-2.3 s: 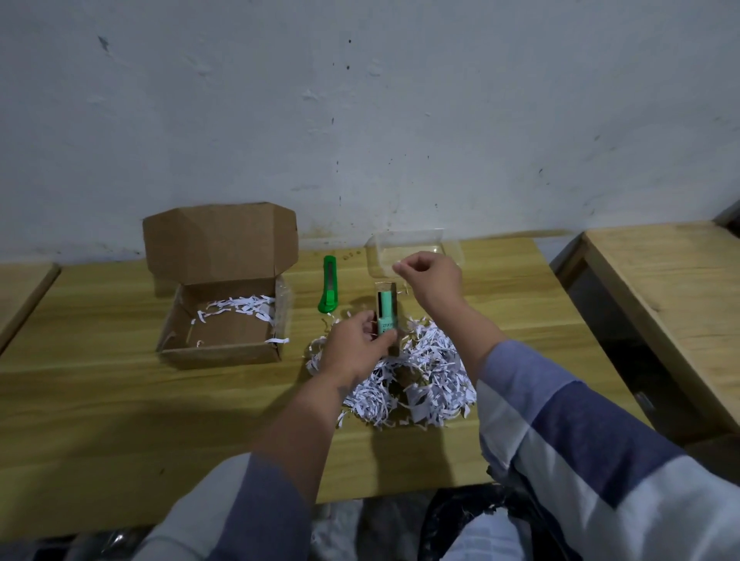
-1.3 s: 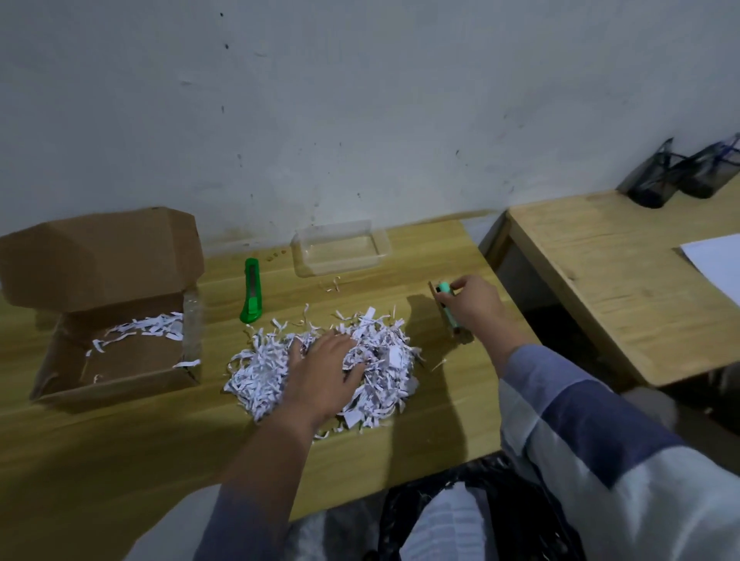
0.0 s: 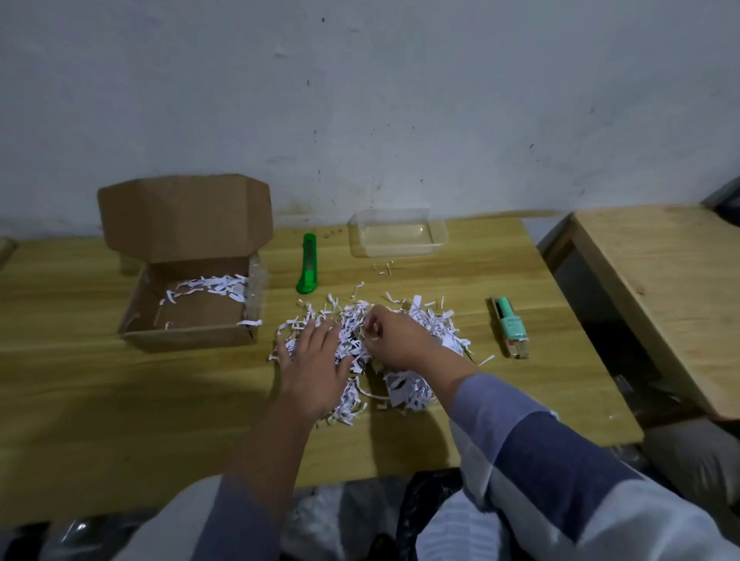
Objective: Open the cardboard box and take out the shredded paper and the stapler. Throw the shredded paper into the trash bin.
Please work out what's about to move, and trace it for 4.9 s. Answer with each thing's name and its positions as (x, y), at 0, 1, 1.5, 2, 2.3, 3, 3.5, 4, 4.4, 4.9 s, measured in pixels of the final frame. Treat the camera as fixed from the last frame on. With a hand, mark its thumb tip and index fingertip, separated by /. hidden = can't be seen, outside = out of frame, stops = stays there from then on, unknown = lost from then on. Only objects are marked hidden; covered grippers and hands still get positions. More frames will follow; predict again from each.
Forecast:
mint green stapler in cardboard tray: hidden (390, 297) (381, 292) (362, 296) (375, 295) (393, 289) (531, 303) (536, 318) (539, 328) (539, 328)
left hand: (349, 348)/(335, 314) (369, 348)/(347, 318) (381, 276)/(365, 278) (346, 271)/(338, 261) (361, 272)/(348, 260) (373, 267)/(376, 262) (458, 362)/(440, 317) (457, 360)/(438, 319) (372, 372)/(346, 316) (348, 367)/(383, 321)
right hand: (366, 341)/(366, 328) (372, 304)/(383, 287) (367, 310)/(376, 283) (398, 340)/(387, 333) (383, 297)/(380, 270) (387, 297)/(391, 277) (521, 309)/(539, 304) (510, 305)/(521, 297) (397, 368)/(410, 317) (394, 352)/(389, 324)

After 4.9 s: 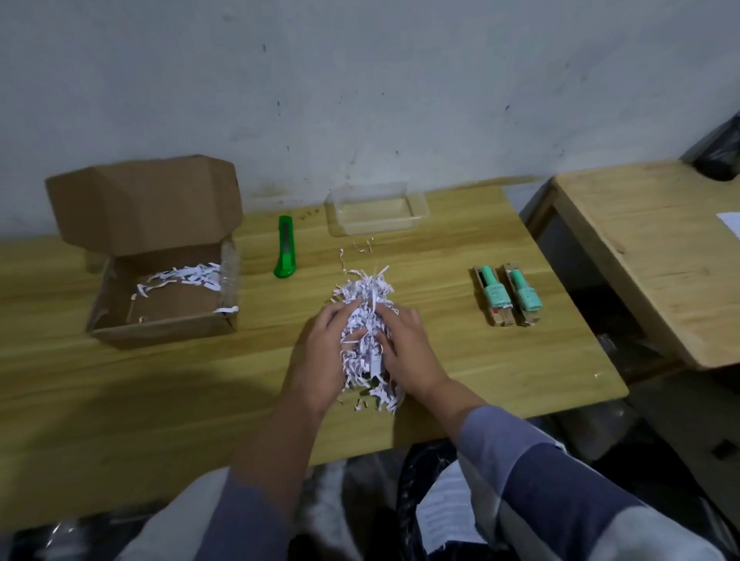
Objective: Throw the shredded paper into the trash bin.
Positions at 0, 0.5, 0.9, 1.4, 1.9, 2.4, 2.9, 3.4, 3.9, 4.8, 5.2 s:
pile of white shredded paper: (367, 335) (508, 348) (605, 512) (492, 529) (488, 521) (464, 514) stops
small bunch of leftover paper shreds: hidden (370, 287) (370, 287) (370, 287) (370, 287) (370, 287) (370, 287) (363, 287) (358, 253) (493, 367) (566, 489)
left hand: (332, 347)/(364, 298) (485, 356)/(519, 320) (603, 520)/(631, 499) (511, 533)/(506, 507) (500, 520)/(504, 505) (538, 462)/(550, 456) (340, 378)/(350, 355) (332, 338)/(328, 307) (333, 339)/(328, 309) (379, 362)/(376, 328) (414, 387)/(395, 342)
right hand: (378, 329)/(371, 300) (526, 363)/(531, 325) (634, 547)/(643, 506) (516, 539)/(520, 518) (520, 538)/(519, 519) (594, 485)/(578, 458) (423, 392)/(442, 359) (357, 307)/(378, 269) (350, 273)/(357, 258) (478, 372)/(483, 387) (562, 478)/(571, 496)

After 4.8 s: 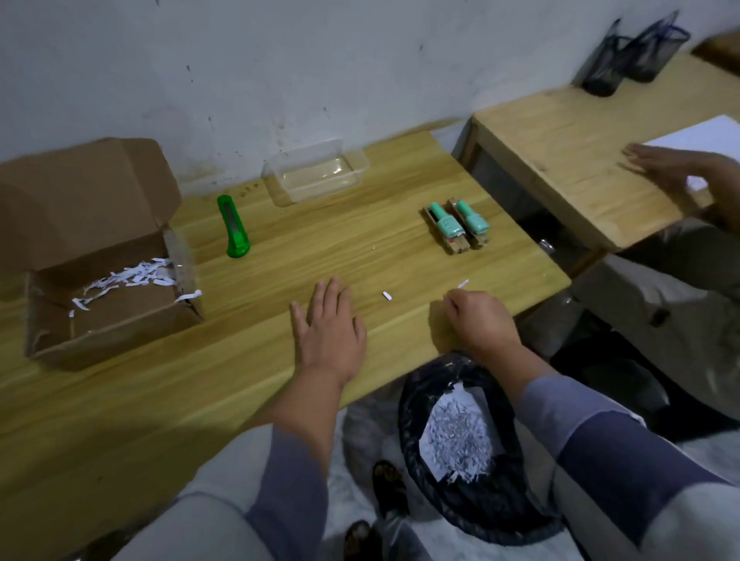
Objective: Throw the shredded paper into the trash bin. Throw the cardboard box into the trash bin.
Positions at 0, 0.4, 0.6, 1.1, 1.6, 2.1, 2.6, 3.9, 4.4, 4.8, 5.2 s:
brown cardboard box: (98, 272) (98, 272) (98, 272) (98, 272) (98, 272) (98, 272) (98, 272) (98, 272) (107, 275) (149, 228) (398, 238)
small bunch of leftover paper shreds: (461, 286) (542, 368) (539, 451) (539, 451) hidden hidden hidden hidden hidden hidden hidden
left hand: (358, 311)/(347, 282) (396, 325)/(368, 291) (396, 326)/(368, 292) (397, 325)/(370, 291) (396, 326)/(369, 291) (396, 329)/(370, 288) (398, 326)/(369, 292) (62, 344)/(46, 319) (41, 313)/(27, 291) (80, 260)/(74, 240) (325, 267)/(319, 236)
right hand: (449, 296)/(456, 309) (536, 362)/(546, 375) (546, 392)/(548, 387) (571, 409)/(545, 394) (465, 313)/(452, 306) (389, 290)/(390, 289) (515, 342)/(516, 347) (216, 282)/(225, 276) (168, 269)/(179, 250) (231, 231)/(233, 208) (470, 258)/(464, 228)

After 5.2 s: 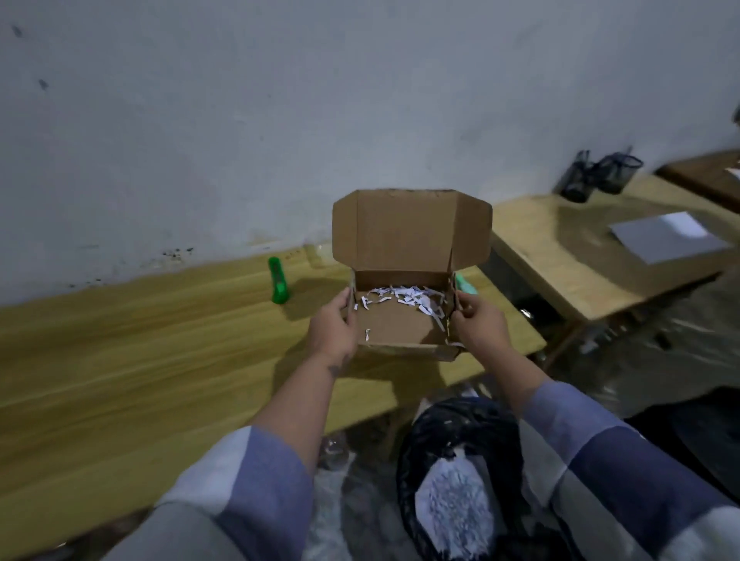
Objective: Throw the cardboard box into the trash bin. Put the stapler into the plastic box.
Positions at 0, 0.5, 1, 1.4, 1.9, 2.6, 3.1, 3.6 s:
mint green stapler in cardboard tray: (448, 293) (448, 293) (448, 293) (448, 293) (448, 293) (441, 281) (356, 231) (338, 246)
mint green stapler in cardboard tray: (466, 286) (466, 286) (466, 286) (466, 286) (466, 286) (454, 280) (358, 224) (338, 239)
brown cardboard box: (405, 291) (558, 435) (481, 499) (487, 490) (532, 502) hidden hidden hidden
left hand: (351, 309)/(349, 288) (502, 444)/(495, 416) (453, 506)/(449, 500) (466, 492)/(460, 483) (472, 379)/(473, 377) (344, 262)/(307, 251) (342, 247)/(310, 232) (343, 245)/(305, 231)
right hand: (458, 311)/(455, 290) (607, 470)/(597, 445) (510, 516)/(508, 511) (516, 501)/(513, 501) (552, 373)/(537, 369) (432, 293)/(460, 280) (360, 241)/(357, 216) (342, 246)/(327, 228)

